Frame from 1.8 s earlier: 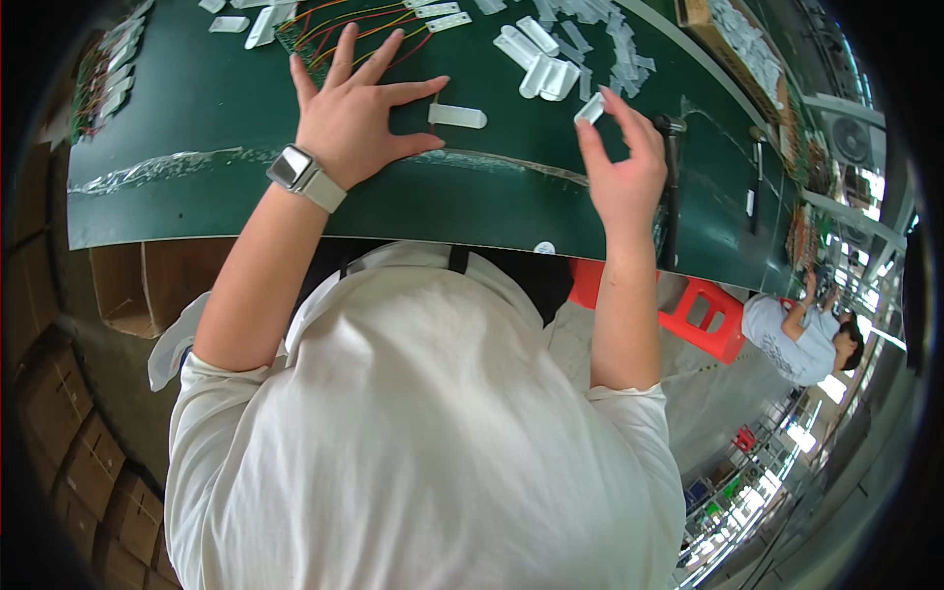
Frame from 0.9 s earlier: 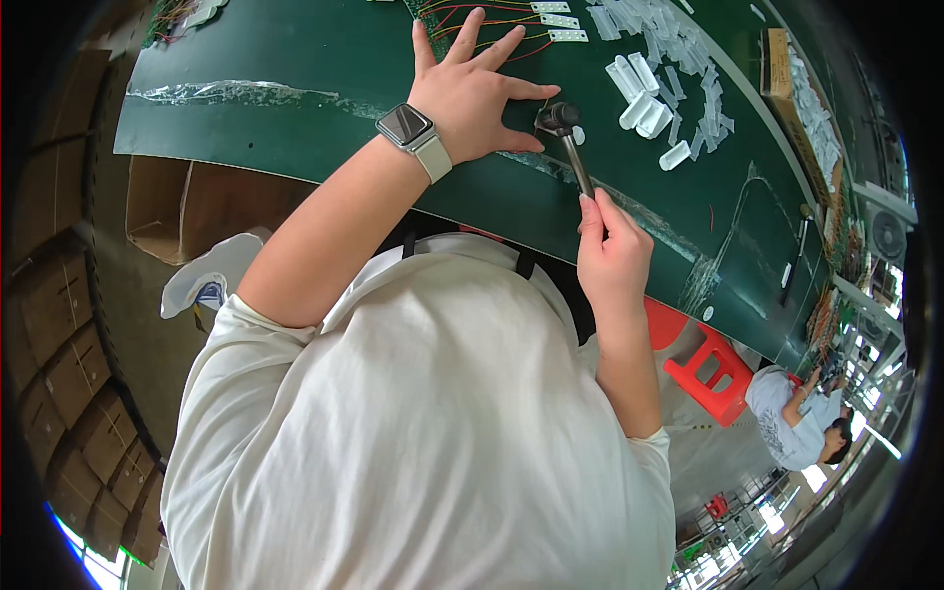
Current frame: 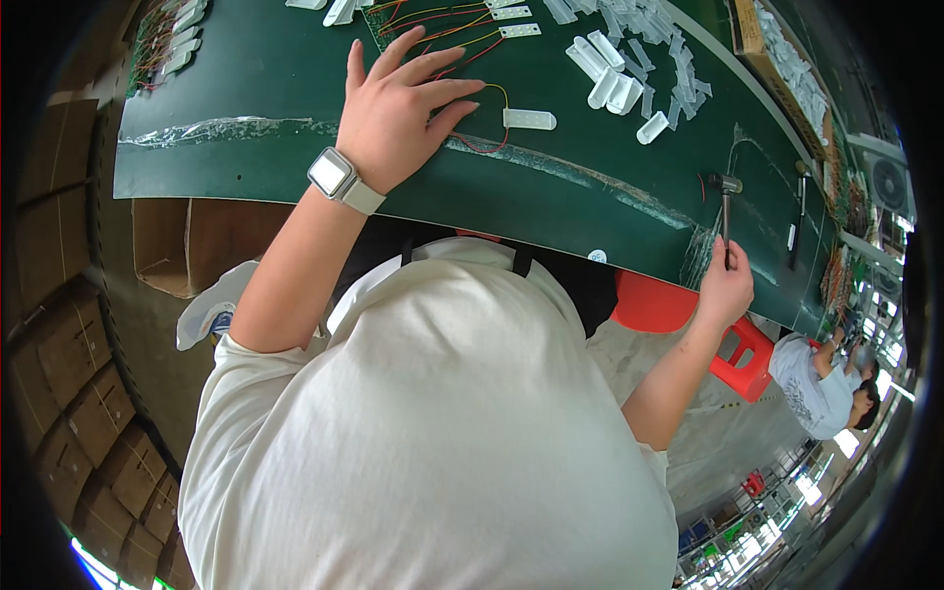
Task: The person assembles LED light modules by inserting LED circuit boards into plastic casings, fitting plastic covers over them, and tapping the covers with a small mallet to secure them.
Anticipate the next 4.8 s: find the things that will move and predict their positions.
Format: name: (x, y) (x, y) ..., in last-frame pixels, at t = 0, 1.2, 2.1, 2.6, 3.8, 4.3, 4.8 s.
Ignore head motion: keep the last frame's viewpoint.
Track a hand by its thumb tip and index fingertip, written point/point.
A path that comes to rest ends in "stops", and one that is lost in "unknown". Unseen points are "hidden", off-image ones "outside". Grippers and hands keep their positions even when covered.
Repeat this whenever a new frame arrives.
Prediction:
green circuit board strip with wires: (379, 28) (356, 69) (373, 20) stops
white LED board: (519, 29) (519, 29) (498, 15) (521, 48) (534, 62) (526, 65) (518, 65)
white plastic casing: (603, 88) (588, 90) (563, 95) (525, 60) (529, 71) (523, 73) (517, 72)
left hand: (463, 109)/(474, 85) (366, 139)/(382, 107) (429, 51)/(426, 37) (473, 64)/(493, 34) (467, 92)/(473, 84) (471, 95)/(477, 77) (474, 103)/(486, 68)
right hand: (719, 236)/(728, 242) (565, 98)/(559, 65) (567, 122)/(574, 101) (532, 97)/(529, 56) (528, 107)/(512, 91) (526, 108)/(509, 93) (536, 106)/(504, 88)

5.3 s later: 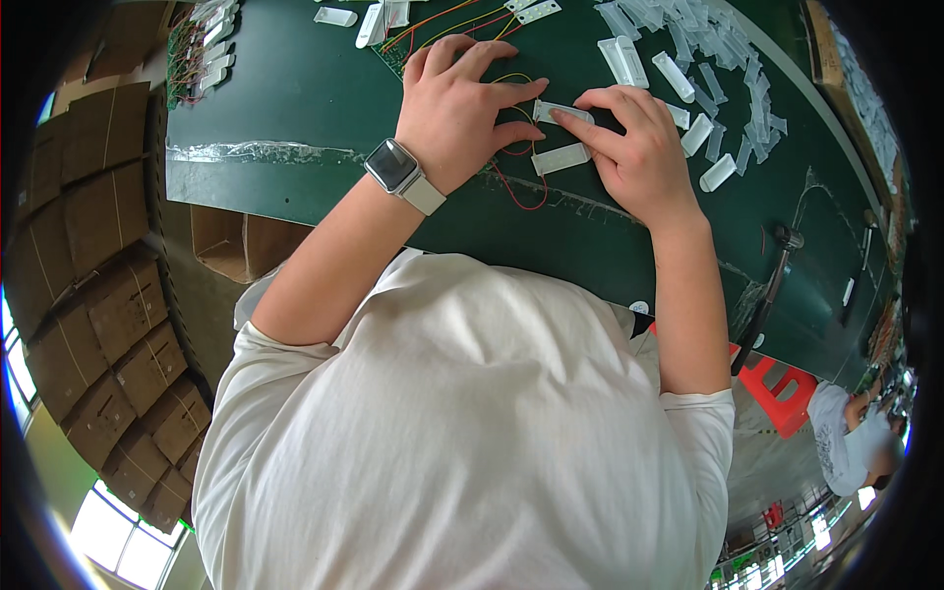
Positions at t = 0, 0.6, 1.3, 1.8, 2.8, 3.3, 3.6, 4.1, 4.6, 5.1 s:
right hand: (593, 135)/(557, 116) (591, 133)/(556, 113) (583, 127)/(560, 104) (583, 128)/(561, 93) (581, 127)/(561, 98) (580, 129)/(562, 99) (577, 128)/(564, 101) (591, 127)/(581, 105) (700, 98)/(710, 88) (704, 104)/(713, 102)

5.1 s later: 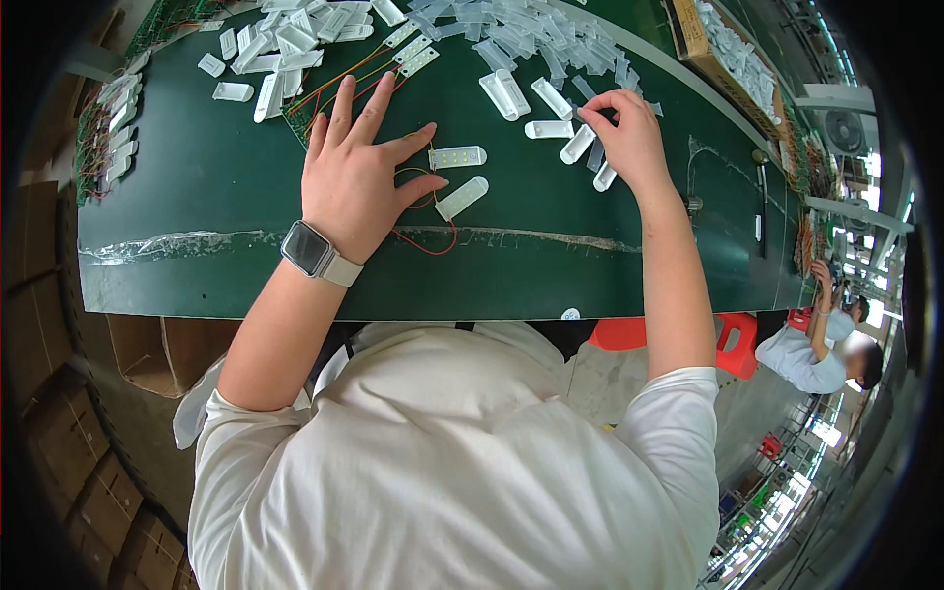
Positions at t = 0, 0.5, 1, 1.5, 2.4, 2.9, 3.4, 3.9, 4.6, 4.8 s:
small black-handled mallet: (686, 246) (686, 246) (686, 246) (686, 246) (686, 246) (686, 246) (686, 246) (686, 229) (486, 178) (569, 164)
translucent plastic cover: (578, 111) (572, 116) (580, 103) (517, 178) (529, 171) (455, 156) stops
right hand: (579, 113)/(587, 108) (571, 126)/(584, 114) (579, 116)/(588, 111) (539, 190)/(532, 176) (534, 181)/(531, 148) (466, 166)/(456, 133) (537, 162)/(542, 129) (683, 238)/(690, 243) (504, 207)/(503, 192) (547, 197)/(540, 176)

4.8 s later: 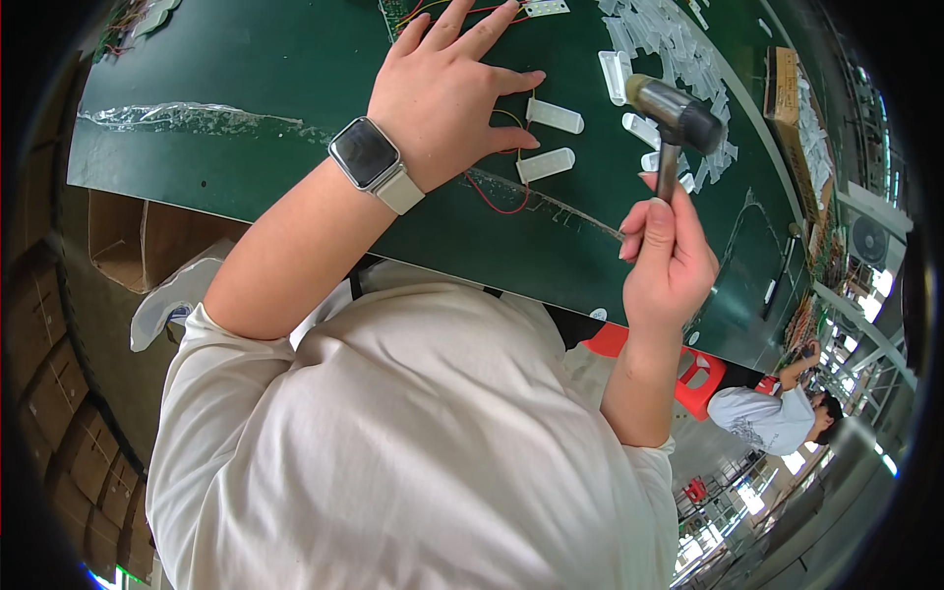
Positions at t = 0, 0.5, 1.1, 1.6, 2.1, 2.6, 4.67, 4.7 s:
small black-handled mallet: (667, 174) (729, 249) (733, 283) (714, 297) stops
green circuit board strip with wires: (395, 18) (395, 18) (395, 18) (395, 18) (413, 77) (336, 155) (360, 120) (360, 120)
white LED board: outside outside outside outside outside outside (502, 24) (507, 47)
right hand: (629, 195)/(626, 172) (717, 259)/(722, 248) (722, 263)/(738, 254) (621, 224)/(636, 192) (604, 178)/(614, 150) (583, 93)/(592, 76) (590, 98)/(599, 87) (589, 97)/(598, 89)

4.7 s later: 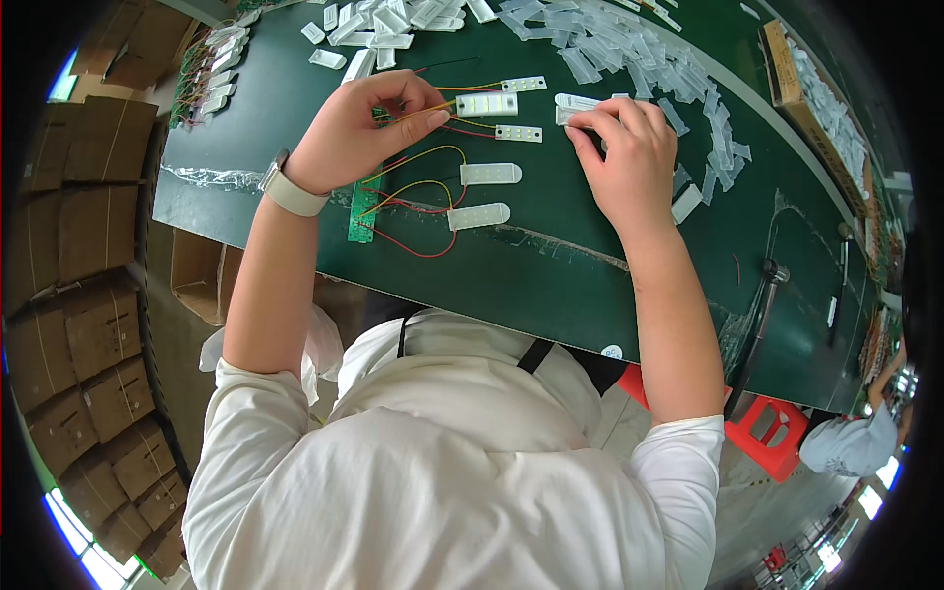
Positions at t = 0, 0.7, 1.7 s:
white LED board: (487, 105) (498, 98) (516, 158)
white plastic casing: (577, 109) (523, 155) (517, 140)
left hand: (430, 111)/(400, 115) (466, 104)/(470, 92) (494, 145)/(489, 123)
right hand: (573, 132)/(576, 122) (534, 170)/(545, 166) (538, 171)/(518, 129)

